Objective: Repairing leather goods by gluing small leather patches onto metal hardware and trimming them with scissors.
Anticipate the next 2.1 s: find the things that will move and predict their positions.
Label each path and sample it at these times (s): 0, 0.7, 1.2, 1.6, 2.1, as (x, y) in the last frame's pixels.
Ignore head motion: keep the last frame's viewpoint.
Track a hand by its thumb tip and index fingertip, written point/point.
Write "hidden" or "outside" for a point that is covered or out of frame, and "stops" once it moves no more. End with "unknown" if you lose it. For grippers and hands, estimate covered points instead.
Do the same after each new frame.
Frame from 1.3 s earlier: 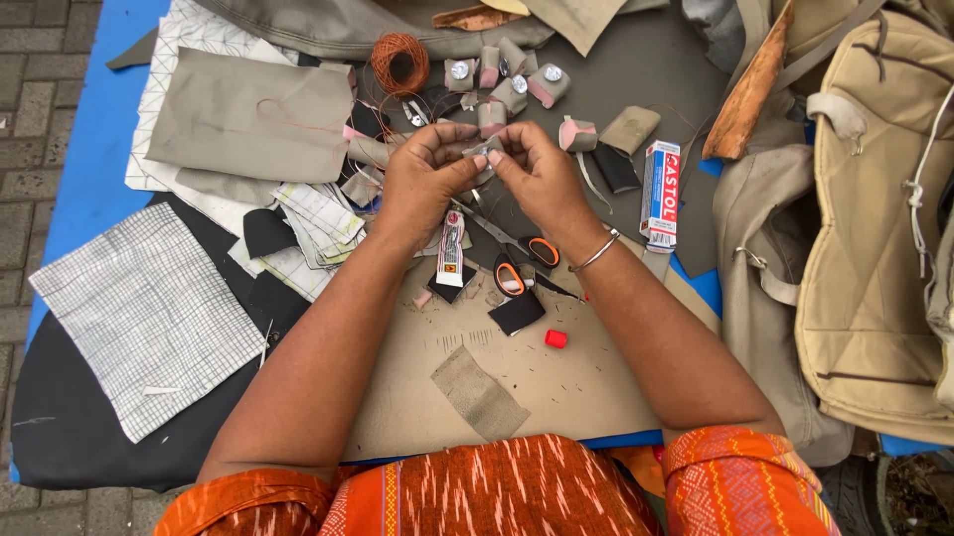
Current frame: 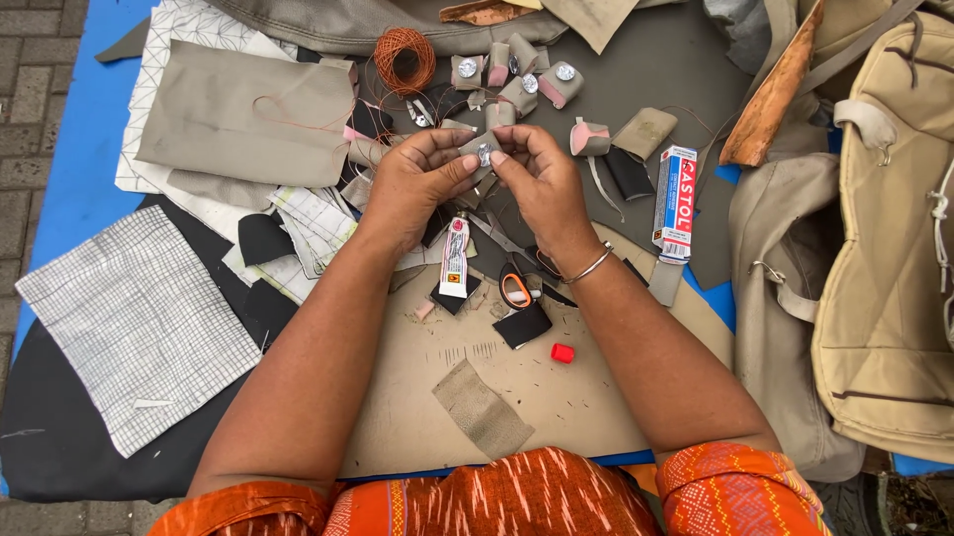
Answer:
small grey leather piece with metal snap: (481, 152) (485, 149) (487, 150) (485, 154) (508, 171)
left hand: (480, 156)/(471, 133) (477, 152)/(474, 134) (478, 151)/(475, 134) (487, 157)/(480, 139) (513, 193)/(510, 160)
right hand: (495, 154)/(497, 131) (498, 149)/(500, 126) (498, 151)/(507, 125) (499, 153)/(501, 131) (531, 134)/(525, 95)

